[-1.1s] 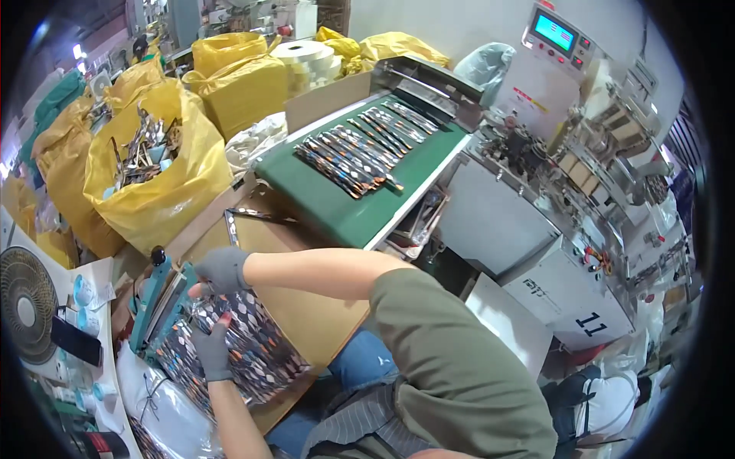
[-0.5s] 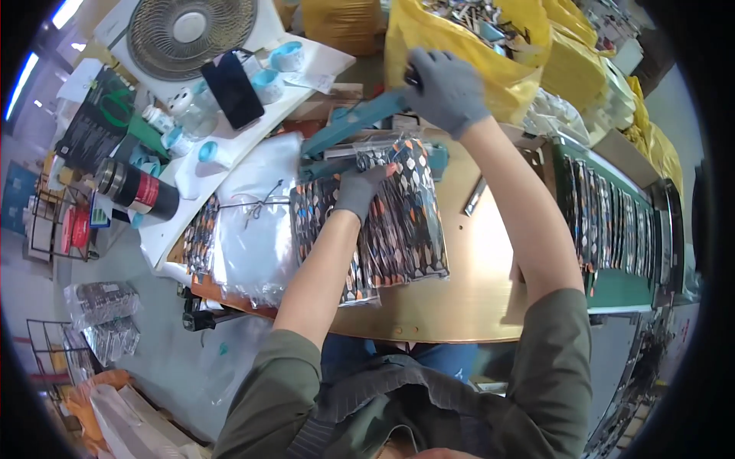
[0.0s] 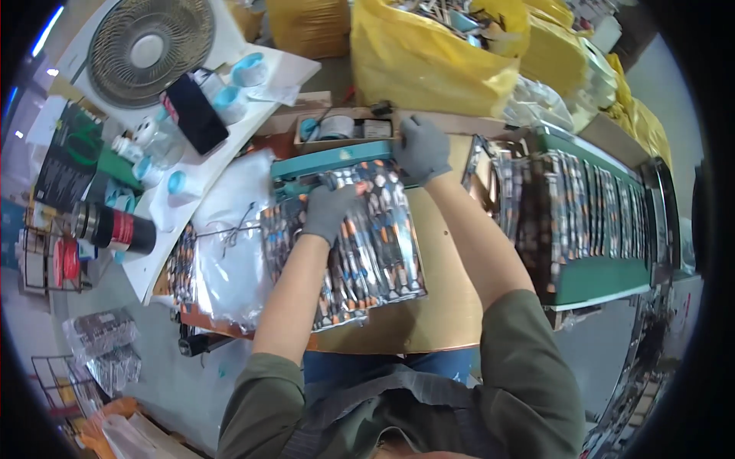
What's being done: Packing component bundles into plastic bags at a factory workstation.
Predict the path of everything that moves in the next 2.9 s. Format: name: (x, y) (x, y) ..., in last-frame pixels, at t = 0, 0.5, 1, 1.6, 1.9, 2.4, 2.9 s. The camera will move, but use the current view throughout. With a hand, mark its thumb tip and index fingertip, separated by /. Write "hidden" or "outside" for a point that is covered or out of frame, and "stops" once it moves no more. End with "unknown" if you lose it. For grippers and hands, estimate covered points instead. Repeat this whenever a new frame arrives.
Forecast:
teal heat sealer with lever arm: (339, 158) (355, 159) stops
clear bag of patterned chopstick packets: (379, 238) (390, 251) (401, 282) stops
small bunch of patterned chopstick packets: hidden (485, 182) (450, 231) (452, 349) (451, 353) (518, 389) (534, 391)
pair of bare wooden chopsticks: hidden hidden hidden (513, 314) (544, 338) (476, 404) hidden
left hand: (366, 185)/(354, 185) (389, 227)/(353, 190) (441, 209)/(452, 223) (448, 362)/(457, 373) (437, 370)/(445, 375) (493, 413)/(491, 407) (504, 399)/(497, 406)
right hand: (400, 135)/(405, 134) (478, 138)/(495, 137) (462, 270)/(454, 262) (478, 342)/(461, 343) (568, 332)/(548, 321) (505, 373)/(479, 361) (570, 384)/(565, 361)

